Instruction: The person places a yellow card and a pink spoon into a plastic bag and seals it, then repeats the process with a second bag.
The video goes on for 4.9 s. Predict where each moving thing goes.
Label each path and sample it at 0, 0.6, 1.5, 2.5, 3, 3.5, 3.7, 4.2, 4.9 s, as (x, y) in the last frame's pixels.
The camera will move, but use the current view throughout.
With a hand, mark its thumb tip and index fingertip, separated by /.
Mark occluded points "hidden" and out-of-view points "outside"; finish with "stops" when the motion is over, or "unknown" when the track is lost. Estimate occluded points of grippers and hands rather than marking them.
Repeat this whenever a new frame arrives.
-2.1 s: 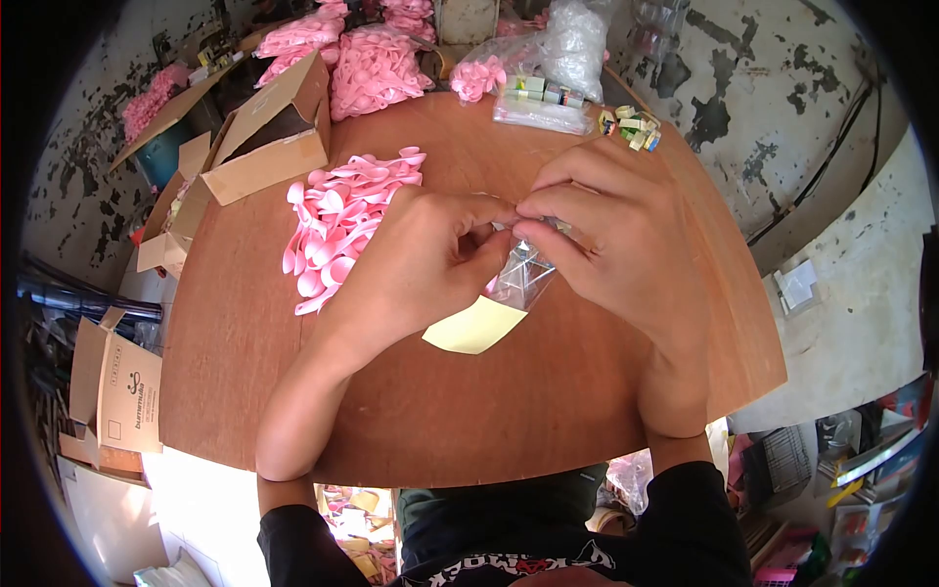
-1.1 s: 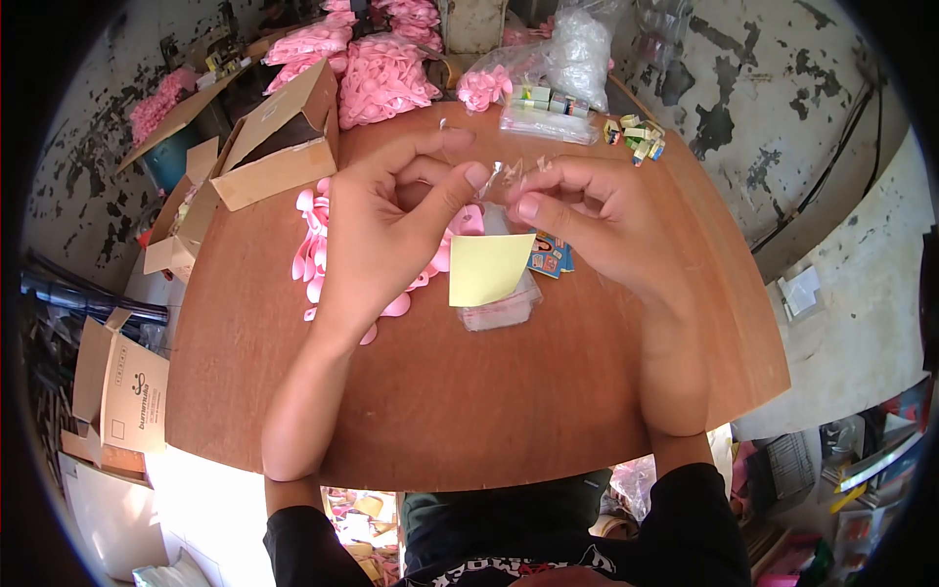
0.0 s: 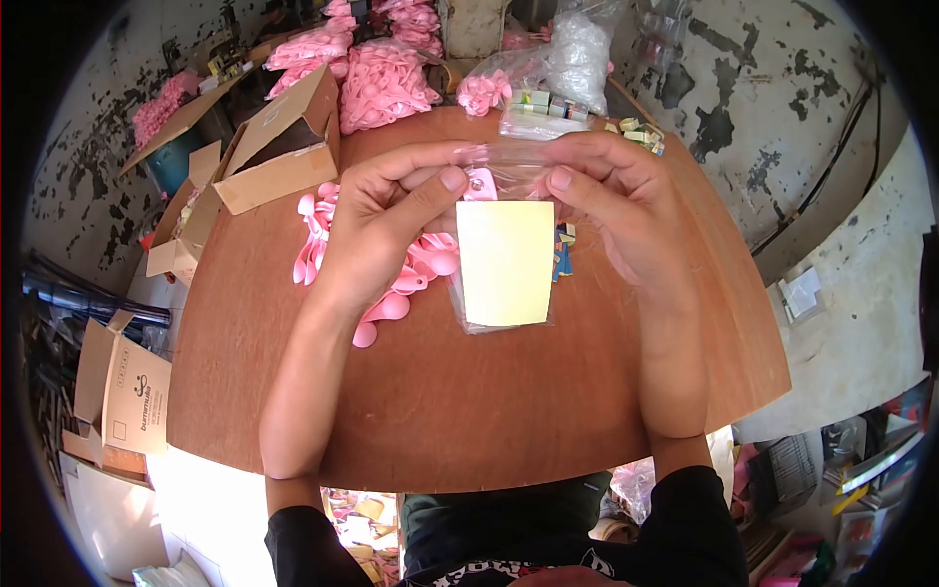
left hand: (458, 175)/(481, 152) (445, 179)/(472, 171) (354, 544)/(352, 529) (494, 529)/(505, 511) (494, 343)/(513, 319) (501, 340)/(506, 335) (500, 343)/(504, 328) (500, 355)/(506, 329) (498, 360)/(507, 328)
right hand: (556, 170)/(537, 155) (576, 194)/(543, 192) (731, 189)/(694, 142) (529, 335)/(517, 303) (543, 326)/(532, 312) (549, 313)/(542, 300) (531, 328)/(523, 316) (487, 386)/(480, 377) (474, 384)/(475, 378)

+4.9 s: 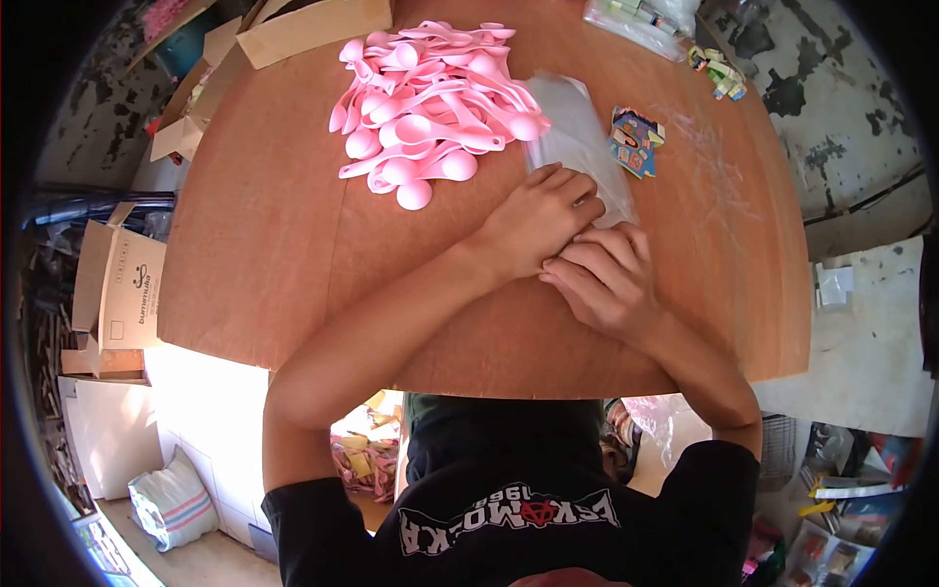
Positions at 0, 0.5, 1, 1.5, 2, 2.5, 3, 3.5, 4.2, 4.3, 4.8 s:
clear plastic bag: hidden (579, 140) (591, 144) (610, 147) (603, 141) (592, 130) (583, 128) (655, 73) (646, 50) (653, 53) (647, 62)
yellow card with printed blue front: (634, 141) (634, 141) (634, 141) (634, 141) (634, 141) (629, 148) (662, 143) (695, 17) (669, 40) (656, 55) (608, 97)
left hand: (575, 249)/(595, 215) (578, 238)/(597, 211) (583, 231)/(619, 197) (584, 211)/(609, 188) (584, 197)/(588, 183) (575, 183)/(577, 164) (567, 170)/(568, 164) (671, 69)/(663, 68) (676, 35)/(659, 49) (672, 35)/(661, 44) (670, 40)/(665, 32)
right hand: (553, 273)/(559, 265) (584, 259)/(584, 249) (640, 201)/(641, 185) (621, 241)/(620, 226) (656, 181)/(665, 157) (649, 181)/(656, 164) (705, 163)/(705, 153) (786, 25)/(784, 10) (748, 27)/(747, 16) (741, 32)/(737, 20) (691, 56)/(678, 34)

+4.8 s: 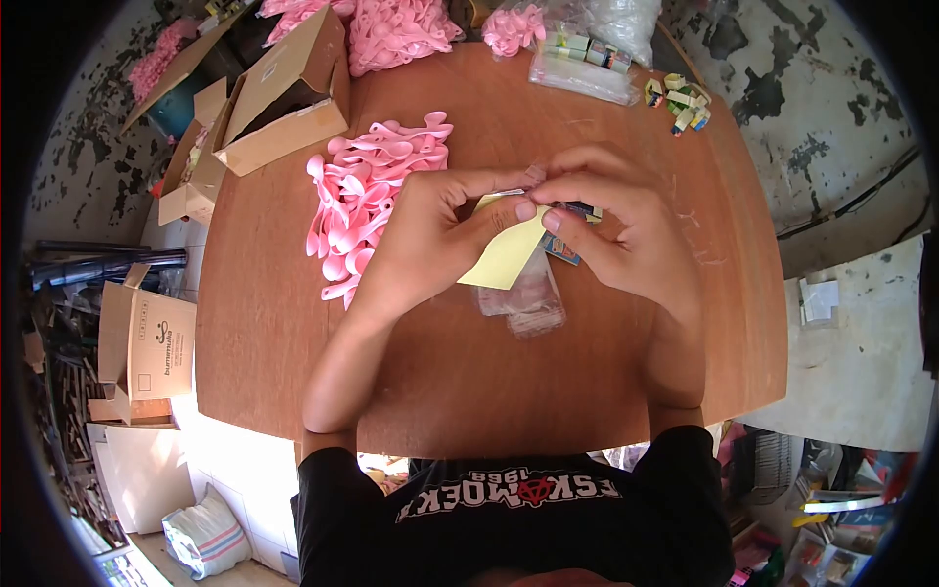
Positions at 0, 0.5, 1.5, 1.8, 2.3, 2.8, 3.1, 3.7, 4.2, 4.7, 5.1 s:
clear plastic bag: (506, 242) (520, 215) (417, 170) (440, 176) (472, 184) (490, 197) (498, 204) (512, 251) (517, 250) (515, 230) (514, 229)
yellow card with printed blue front: (502, 244) (496, 223) (419, 193) (439, 198) (458, 207) (472, 221) (477, 229) (496, 265) (498, 263) (500, 251) (500, 250)
pink plastic spoon: hidden hidden (566, 133) (545, 139) (598, 106) (675, 117) (690, 148) (670, 159) (617, 183) (585, 202) (554, 221)
left hand: (530, 208)/(538, 182) (516, 231)/(534, 159) (436, 195)/(418, 138) (460, 198)/(450, 148) (480, 206)/(478, 139) (500, 220)/(493, 153) (511, 231)/(507, 173) (524, 276)/(536, 207) (542, 282)/(551, 209) (548, 256)/(557, 197) (541, 244)/(555, 185)
right hand: (556, 215)/(539, 197) (537, 224)/(528, 212) (576, 141)/(566, 127) (572, 147)/(559, 135) (625, 161)/(594, 101) (673, 188)/(684, 100) (715, 189)/(699, 113) (668, 161)/(761, 120) (622, 180)/(693, 115) (595, 201)/(659, 145) (585, 206)/(596, 189)

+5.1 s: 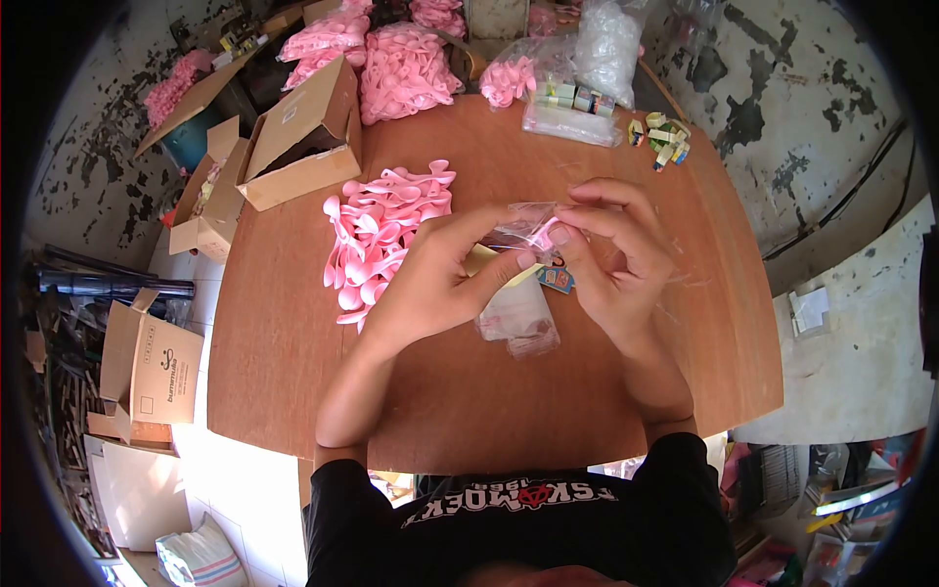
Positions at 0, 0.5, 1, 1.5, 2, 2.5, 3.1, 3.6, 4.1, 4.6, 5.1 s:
clear plastic bag: (505, 247) (506, 275) (513, 281) (520, 282) (520, 281) (524, 283) (528, 286) (526, 286) (533, 282) (522, 270) (520, 264)
yellow card with printed blue front: (496, 269) (494, 305) (472, 328) (463, 347) (484, 332) (488, 323) (503, 317) (501, 317) (506, 315) (496, 312) (494, 305)
pink plastic spoon: (536, 239) (539, 256) (529, 272) (536, 276) (537, 274) (538, 277) (542, 280) (540, 281) (546, 279) (531, 264) (526, 257)
left hand: (527, 258)/(536, 213) (521, 267)/(540, 203) (506, 289)/(537, 227) (507, 295)/(548, 237) (510, 292)/(535, 221) (511, 294)/(541, 225) (515, 296)/(557, 229) (511, 295)/(555, 231) (520, 294)/(564, 228) (513, 283)/(545, 216) (510, 268)/(535, 204)
right hand: (558, 226)/(564, 211) (571, 220)/(577, 194) (561, 233)/(565, 220) (569, 239)/(582, 233) (561, 233)/(568, 221) (573, 231)/(575, 224) (586, 231)/(593, 227) (579, 232)/(586, 227) (586, 221)/(592, 221) (661, 195)/(658, 198) (673, 206)/(672, 208)

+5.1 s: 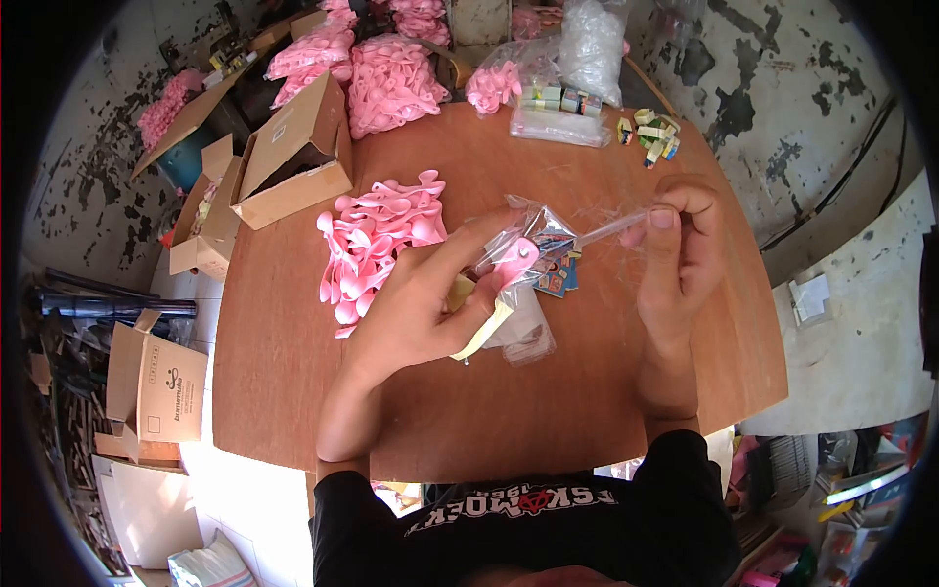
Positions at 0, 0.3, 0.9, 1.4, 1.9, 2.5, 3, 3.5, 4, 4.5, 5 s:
clear plastic bag: (502, 273) (498, 273) (493, 271) (452, 249) (449, 260) (457, 260) (472, 264) (481, 261) (496, 273) (502, 268) (506, 271)
yellow card with printed blue front: (478, 316) (476, 315) (471, 316) (441, 305) (438, 319) (444, 317) (449, 317) (456, 310) (468, 322) (476, 316) (480, 317)
pink plastic spoon: (508, 266) (506, 265) (502, 262) (461, 235) (457, 241) (467, 245) (480, 252) (488, 248) (502, 262) (510, 260) (515, 260)
thin clear adhesive backing strip: (613, 226) (611, 228) (648, 221) (729, 303) (678, 320) hidden hidden hidden hidden hidden hidden
left hand: (493, 278)/(513, 212) (488, 278)/(512, 210) (489, 274)/(509, 208) (452, 246)/(437, 171) (448, 254)/(426, 169) (456, 256)/(440, 171) (470, 269)/(461, 184) (475, 267)/(470, 190) (491, 282)/(486, 202) (498, 278)/(497, 205) (502, 280)/(498, 204)
right hand: (653, 205)/(652, 207) (656, 205)/(654, 206) (689, 220)/(691, 209) (776, 311)/(765, 280) (689, 320)/(688, 324) (699, 259)/(700, 257) (762, 316)/(746, 302) (690, 273)/(693, 267) (675, 294)/(669, 282) (663, 317)/(661, 302) (695, 263)/(687, 259)

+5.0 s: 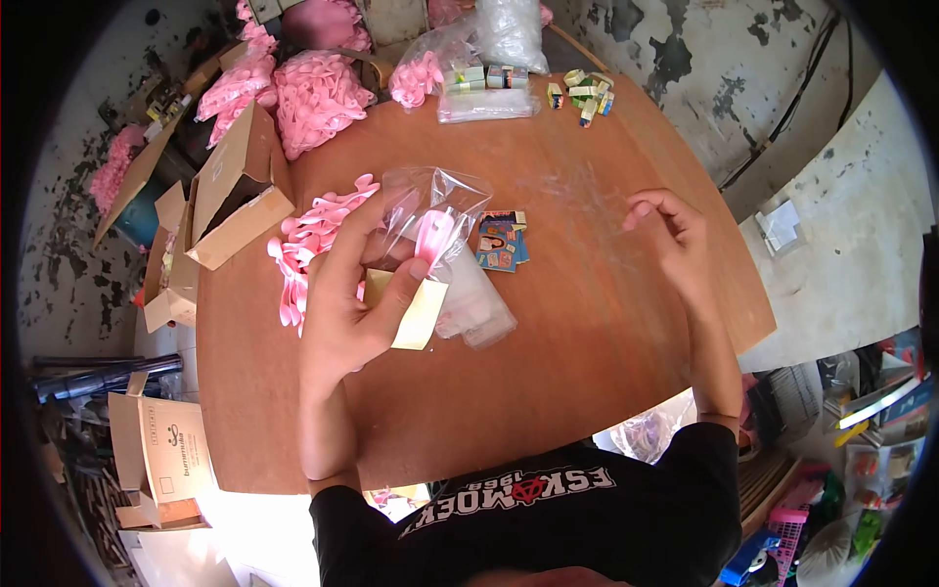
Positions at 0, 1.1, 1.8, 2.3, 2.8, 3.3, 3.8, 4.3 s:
clear plastic bag: (423, 257) (440, 265) (419, 272) (422, 265) (429, 273) stops
yellow card with printed blue front: (406, 308) (431, 308) (416, 313) (417, 300) stops
pink plastic spoon: (430, 244) (462, 263) (439, 238) (442, 241) (453, 255) (455, 250) (441, 259) (444, 254)
left hand: (421, 266)/(401, 192) (444, 286)/(433, 208) (434, 263)/(406, 191) (435, 268)/(408, 195) (444, 277)/(430, 202) (445, 273)/(440, 208) (445, 269)/(440, 210) (444, 265)/(431, 218)
right hand: (637, 209)/(629, 206) (485, 211)/(478, 203) (472, 232)/(463, 195) (475, 229)/(460, 204) (471, 226)/(468, 213) (456, 253)/(455, 229) (459, 243)/(454, 226) (458, 249)/(463, 228)

